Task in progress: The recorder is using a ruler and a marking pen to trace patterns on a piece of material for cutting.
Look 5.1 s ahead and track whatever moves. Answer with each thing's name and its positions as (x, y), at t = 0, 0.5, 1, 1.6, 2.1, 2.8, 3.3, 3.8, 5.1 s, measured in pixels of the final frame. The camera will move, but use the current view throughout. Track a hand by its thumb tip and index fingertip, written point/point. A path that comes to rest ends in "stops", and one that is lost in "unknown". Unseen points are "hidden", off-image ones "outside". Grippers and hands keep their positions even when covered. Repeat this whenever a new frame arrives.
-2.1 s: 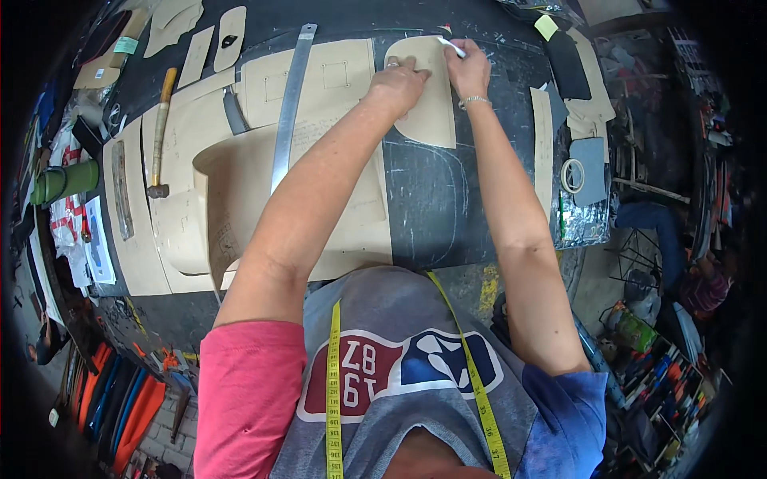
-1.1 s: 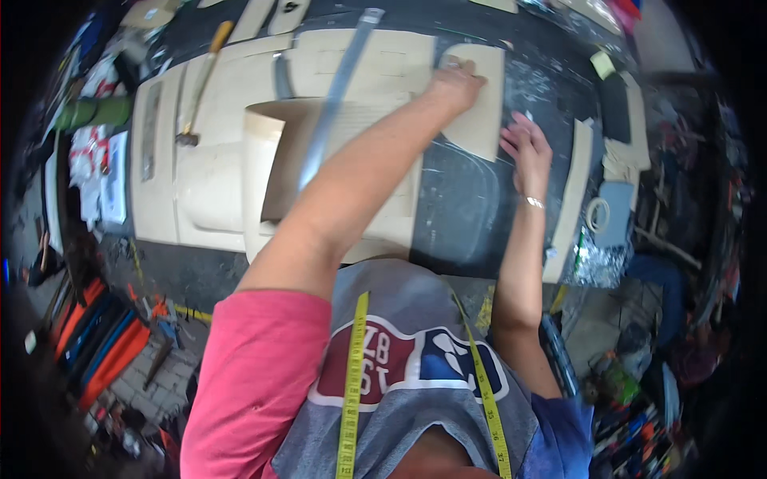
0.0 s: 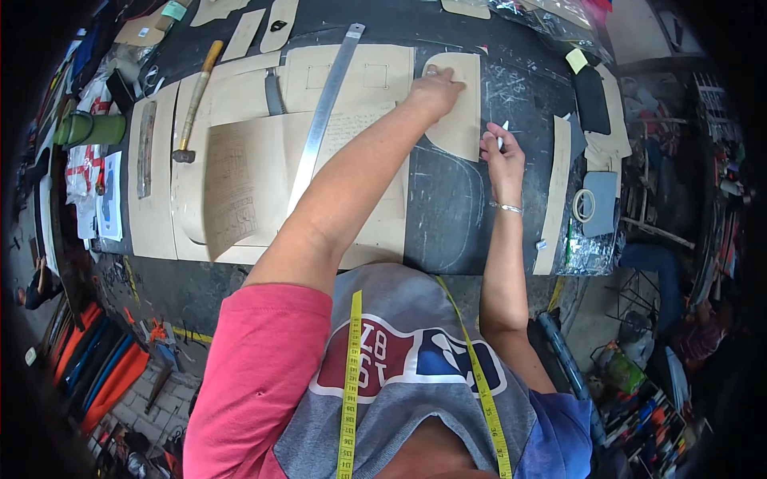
white marking pen: (502, 134) (501, 136) (504, 139) (494, 156) (483, 144) (476, 135) (494, 141) (495, 145) (531, 241)
rounded cardboard template: (455, 107) (457, 108) (459, 110) (463, 108) (453, 100) (446, 93) (461, 96) (463, 99) (462, 235)
long steel ruler: (321, 117) (321, 117) (321, 117) (321, 117) (321, 117) (321, 117) (298, 173) (315, 102) (320, 140)
right hand: (490, 134)/(490, 128) (490, 135)/(490, 129) (490, 137)/(493, 131) (482, 152)/(494, 143) (473, 140)/(484, 133) (460, 132)/(479, 123) (478, 135)/(498, 130) (478, 137)/(497, 133) (511, 250)/(513, 240)

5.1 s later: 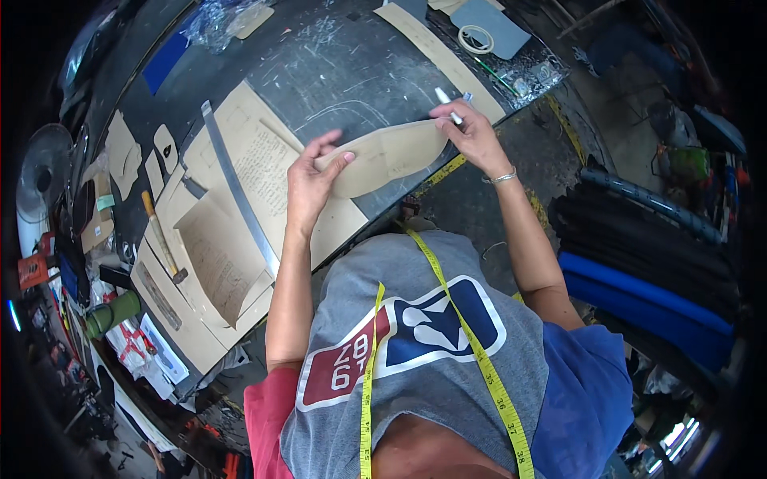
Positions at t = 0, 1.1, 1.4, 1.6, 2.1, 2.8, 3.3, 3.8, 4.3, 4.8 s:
white marking pen: (448, 105) (482, 79) (498, 64) (517, 88) (496, 74) (494, 68) (493, 73) (494, 72) (493, 73) (478, 69)
rounded cardboard template: (386, 156) (380, 167) (421, 143) (446, 121) stops
left hand: (358, 160)/(340, 134) (340, 190)/(333, 174) (387, 156)/(381, 142) (412, 133)/(407, 122) (412, 122)/(403, 109) (412, 122)/(405, 115) (414, 122)/(407, 117) (412, 121)/(405, 116) (411, 121)/(404, 116) (405, 119)/(414, 108)
right hand: (441, 129)/(433, 120) (475, 81)/(476, 75) (483, 58)/(488, 56) (502, 85)/(508, 83) (476, 87)/(488, 75) (473, 80)/(484, 70) (475, 79)/(484, 70) (474, 78)/(484, 69) (475, 79)/(483, 70) (480, 75)/(477, 65)

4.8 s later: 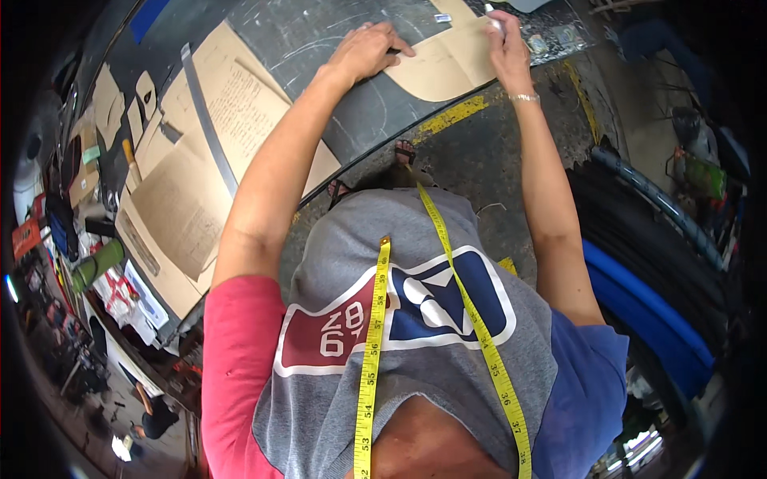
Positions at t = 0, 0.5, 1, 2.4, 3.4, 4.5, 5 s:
white marking pen: (493, 17) (402, 68) (403, 73) (486, 105) (430, 101) (441, 85) (440, 85)
rounded cardboard template: (447, 63) (462, 60) (462, 60) (461, 64) (349, 117) (359, 125) (360, 126)
left hand: (401, 60)/(413, 49) (406, 57)/(423, 45) (404, 55)/(420, 51) (417, 67)/(420, 56) (303, 142)/(287, 130) (324, 161)/(303, 142) (325, 162)/(305, 143)
right hand: (494, 24)/(492, 13) (401, 72)/(405, 63) (404, 78)/(407, 70) (486, 106)/(485, 96) (410, 116)/(415, 100) (420, 113)/(432, 95) (420, 114)/(432, 96)

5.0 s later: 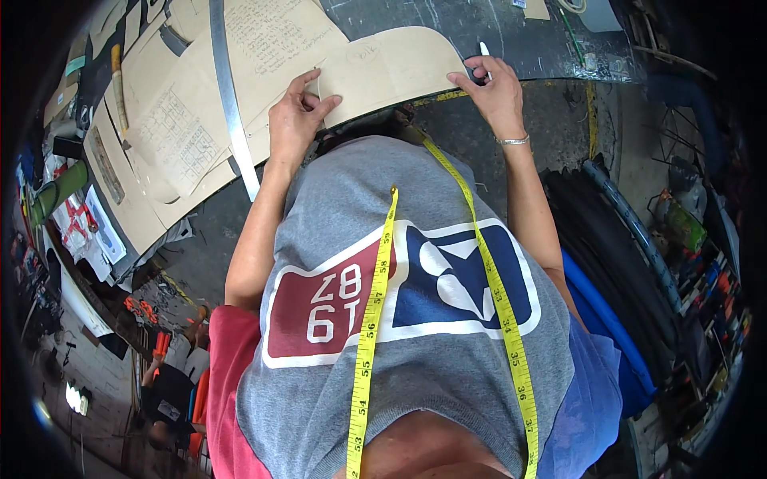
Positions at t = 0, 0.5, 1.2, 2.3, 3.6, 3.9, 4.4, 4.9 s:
white marking pen: (485, 57) (392, 30) (387, 40) (386, 38) (394, 38) (391, 36) (390, 36) (376, 37)
long steel ruler: (226, 89) (226, 89) (226, 89) (185, 66) (189, 64) (203, 58) (128, 100) (143, 94)
brown paper sheet with handwritten notes: (223, 89) (223, 89) (223, 89) (209, 89) (218, 85) (212, 47) (161, 77) (161, 77)
left hand: (341, 101)/(322, 76) (345, 99)/(324, 72) (231, 155)/(225, 164) (195, 70)/(189, 71) (206, 56)/(200, 54) (177, 32)/(174, 31) (245, 80)/(242, 61) (236, 137)/(219, 138)
right hand: (456, 78)/(472, 65) (376, 64)/(384, 50) (369, 74)/(380, 55) (370, 68)/(381, 54) (373, 71)/(386, 55) (373, 69)/(385, 52) (371, 70)/(382, 54) (365, 67)/(368, 57)

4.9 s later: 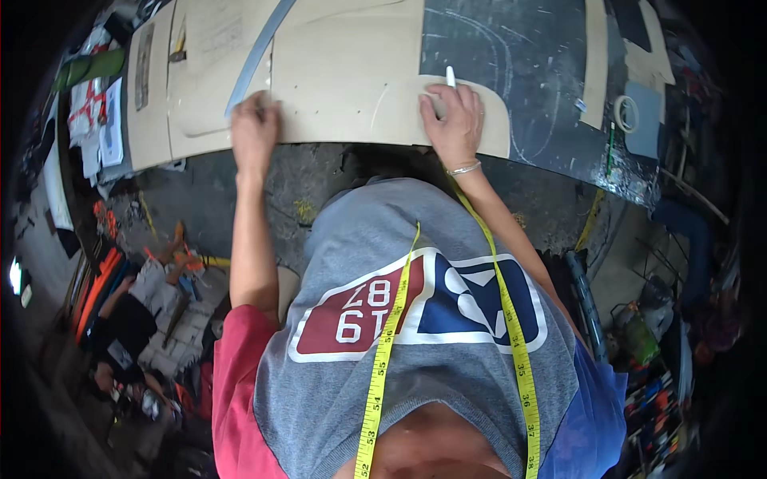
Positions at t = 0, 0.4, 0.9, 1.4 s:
left hand: (280, 104)/(263, 96) (315, 118)/(269, 103) (391, 139)/(403, 121) (392, 131)/(412, 109)

